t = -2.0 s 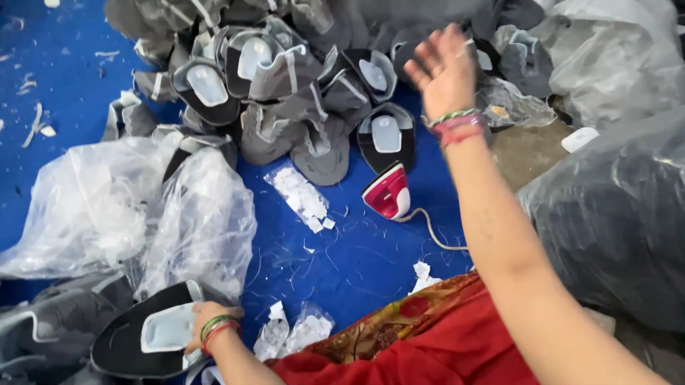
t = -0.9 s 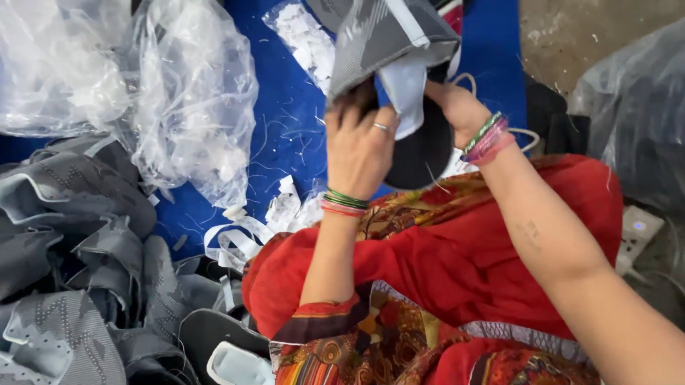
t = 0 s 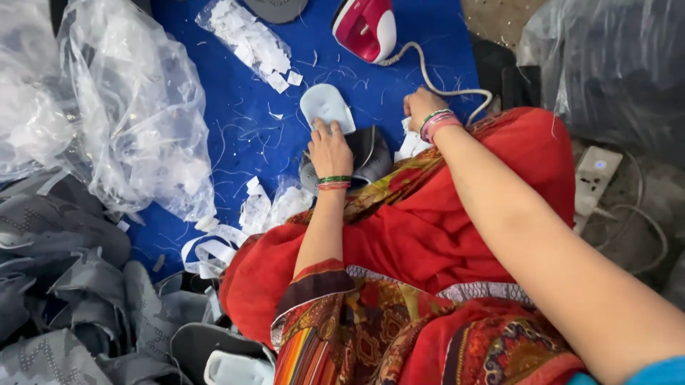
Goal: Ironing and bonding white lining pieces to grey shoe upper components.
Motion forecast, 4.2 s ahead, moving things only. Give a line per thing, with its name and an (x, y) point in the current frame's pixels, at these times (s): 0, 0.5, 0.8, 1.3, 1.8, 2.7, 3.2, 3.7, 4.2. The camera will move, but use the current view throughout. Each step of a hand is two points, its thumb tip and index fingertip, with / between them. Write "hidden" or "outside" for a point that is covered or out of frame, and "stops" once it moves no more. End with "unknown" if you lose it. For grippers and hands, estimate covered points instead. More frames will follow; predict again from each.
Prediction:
pink and white electric iron: (365, 28) (365, 28) (365, 28) (365, 28) (301, 15) (321, 82) (308, 67) (341, 97) (343, 90)
grey shoe upper with pale tongue: (345, 148) (342, 150) (338, 152) (334, 156) (338, 151) (360, 149) (349, 149) (350, 151) (355, 149)
small white label: hidden (413, 113) (376, 113) (318, 105) (318, 102) (323, 103) stops
left hand: (337, 139)/(332, 123) (343, 139)/(335, 126) (340, 139)/(332, 125) (338, 127)/(316, 107) (335, 124)/(319, 104) (381, 155)/(357, 125) (381, 164)/(352, 131) (377, 163)/(353, 136) (376, 165)/(349, 137)
right hand: (411, 124)/(408, 115) (414, 109)/(414, 111) (382, 106)/(380, 104) (324, 101)/(326, 99) (364, 34)/(385, 18) (325, 94)/(336, 67) (312, 99)/(326, 61) (342, 121)/(347, 92) (333, 106)/(342, 79)

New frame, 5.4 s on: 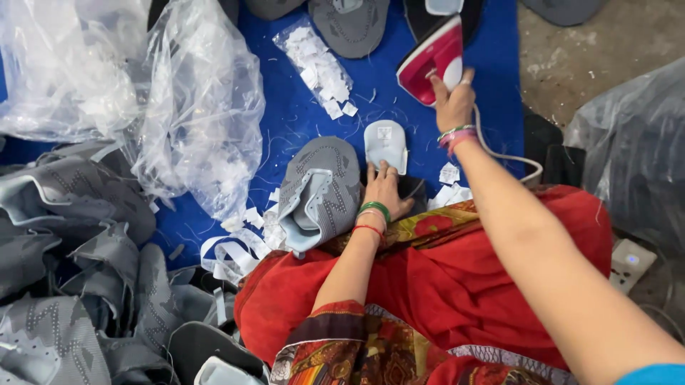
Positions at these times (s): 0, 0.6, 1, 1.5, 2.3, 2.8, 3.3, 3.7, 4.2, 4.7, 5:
pink and white electric iron: (432, 64) (429, 74) (429, 74) (429, 74) (429, 74) (429, 74) (429, 74) (429, 74) (429, 74) (430, 70) (414, 93)
grey shoe upper with pale tongue: (393, 180) (437, 129) hidden hidden hidden hidden hidden hidden hidden hidden hidden
grey shoe upper with pale tongue: (319, 192) (347, 191) (332, 162) (396, 127) (411, 138) (372, 165) (383, 172) (382, 174) (375, 178) stops
small white label: hidden hidden hidden hidden hidden hidden (443, 167) (420, 152) (384, 134) stops
left hand: (412, 201)/(393, 170) (368, 164)/(354, 149) (356, 182)/(346, 160) (330, 135)/(326, 131) (388, 144)/(374, 129) (392, 166)/(392, 156) (394, 174)/(397, 161) (394, 181)/(400, 170) (393, 162)/(381, 140) stops
right hand: (431, 72)/(455, 67) (460, 109)/(484, 103) (425, 159)/(391, 103) (425, 129)/(405, 117) (450, 101)/(441, 92) (406, 192)/(406, 186) (449, 165)/(451, 162) (425, 149)/(425, 144) (386, 129)/(385, 123) (428, 93)/(454, 80) (399, 99)/(428, 80)

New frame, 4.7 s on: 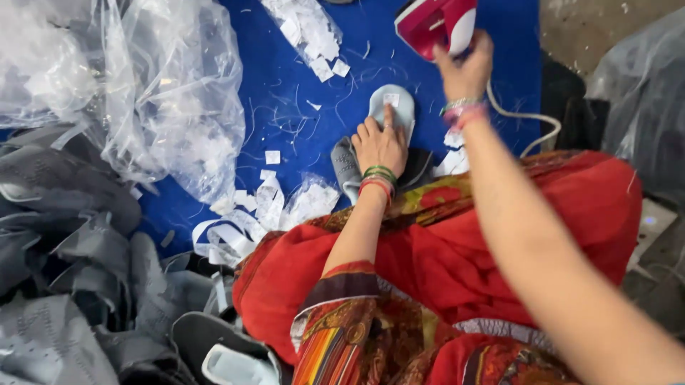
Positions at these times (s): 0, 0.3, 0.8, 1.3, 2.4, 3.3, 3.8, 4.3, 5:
pink and white electric iron: (436, 26) (419, 58) (424, 87) (416, 106) (412, 90) (448, 19) (496, 65) stops
grey shoe upper with pale tongue: (383, 150) (381, 154) (384, 162) (383, 161) (383, 155) (390, 153) outside hidden hidden
grey shoe upper with pale tongue: hidden hidden hidden hidden hidden hidden hidden (184, 294) (188, 271)
left hand: (400, 133)/(385, 108) (400, 133)/(386, 106) (433, 180)/(405, 145) (431, 178)/(405, 144) (432, 174)/(406, 142) (434, 171)/(414, 138) (291, 157)/(270, 135) (212, 314)/(161, 315) (179, 271)/(181, 270)
right hand: (434, 53)/(464, 36) (402, 63)/(434, 38) (389, 101)/(410, 77) (390, 120)/(407, 98) (387, 107)/(406, 84) (435, 47)/(462, 28) outside (464, 87)/(458, 89) (320, 259)/(285, 193)

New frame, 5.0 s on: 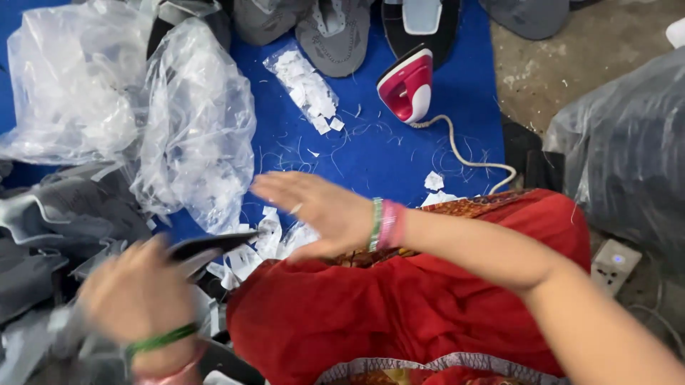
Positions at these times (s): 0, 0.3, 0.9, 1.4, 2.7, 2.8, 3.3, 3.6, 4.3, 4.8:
pink and white electric iron: (407, 86) (407, 86) (407, 86) (407, 86) (407, 86) (407, 86) (360, 68) (352, 116) (349, 131) (354, 126)
grey shoe upper with pale tongue: (177, 262) (297, 147) (373, 178) (372, 195) (364, 191) (364, 190) (371, 188) stops
small white label: hidden hidden hidden (330, 122) (359, 147) (359, 145) (357, 146) hidden hidden hidden
left hand: (169, 261)/(171, 261) (251, 140)/(246, 123) (372, 165)/(365, 168) (328, 123)/(325, 118) (352, 172)/(355, 152) (352, 173)/(355, 152) (354, 173)/(353, 151) (353, 170)/(353, 148) (405, 209)/(386, 178) (405, 209)/(386, 179)
right hand: (290, 247)/(263, 188) (336, 153)/(323, 152) (376, 178)/(368, 170) (368, 213)/(356, 204) (368, 203)/(361, 150) (369, 201)/(362, 151) (389, 93)/(403, 80) (365, 140)/(381, 118) (357, 148)/(370, 129) (358, 146)/(367, 126)

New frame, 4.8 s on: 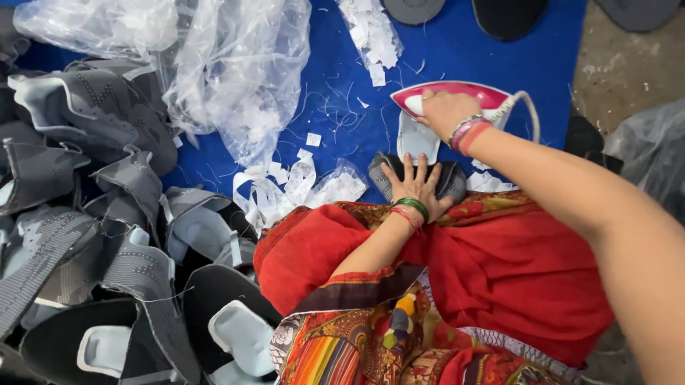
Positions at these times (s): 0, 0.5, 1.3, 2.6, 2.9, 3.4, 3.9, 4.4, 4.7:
pink and white electric iron: (451, 103) (449, 106) (453, 99) (483, 69) stops
grey shoe upper with pale tongue: (417, 171) (416, 172) (418, 169) (425, 172) (465, 127) hidden hidden hidden hidden
grey shoe upper with pale tongue: hidden hidden hidden (356, 59) (358, 53) (396, 126) (407, 143) (412, 150) (412, 138)
left hand: (452, 200)/(437, 162) (455, 200)/(438, 160) (456, 199)/(438, 158) (446, 190)/(434, 162) (391, 105)/(385, 94) (405, 112)/(372, 110) (369, 91)/(362, 85) (430, 146)/(408, 101) (436, 167)/(434, 168)
right hand: (418, 120)/(433, 99) (419, 122)/(438, 101) (418, 121)/(435, 99) (416, 154)/(420, 155) (493, 78)/(518, 66) (472, 149)/(492, 63) (461, 118)/(425, 110) (477, 136)/(429, 123) (467, 104)/(434, 111)

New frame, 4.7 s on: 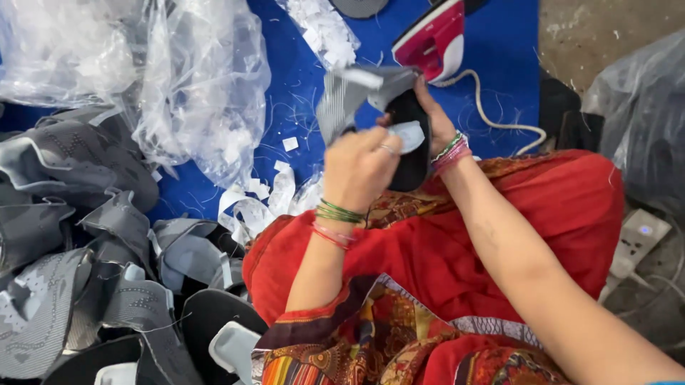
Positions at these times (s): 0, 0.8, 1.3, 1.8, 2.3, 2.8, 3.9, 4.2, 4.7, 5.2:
pink and white electric iron: (430, 44) (430, 44) (430, 44) (430, 44) (430, 44) (430, 44) (408, 85) (410, 79) (404, 98) (404, 69)
grey shoe upper with pale tongue: (380, 123) (386, 129) (388, 148) (380, 151) (381, 156) (376, 159) (381, 158) (386, 163) stops
small white label: hidden hidden hidden (454, 132) (451, 131) (377, 110) (383, 111) stops
left hand: (394, 148)/(392, 149) (396, 133)/(391, 116) (385, 121)/(364, 93) (396, 150)/(384, 127) (398, 156)/(390, 130) (395, 144)/(380, 121) (393, 137)/(379, 115) (424, 190)/(406, 150) (422, 189)/(406, 148) (427, 192)/(408, 148)
right hand: (421, 79)/(390, 92) (435, 96)/(407, 94) (384, 189)/(389, 181) (462, 125)/(462, 124) (459, 130)/(461, 124) (380, 104)/(382, 100) (377, 109)/(395, 85) (377, 102)/(394, 77) (380, 119)/(395, 98) (376, 101)/(390, 77)

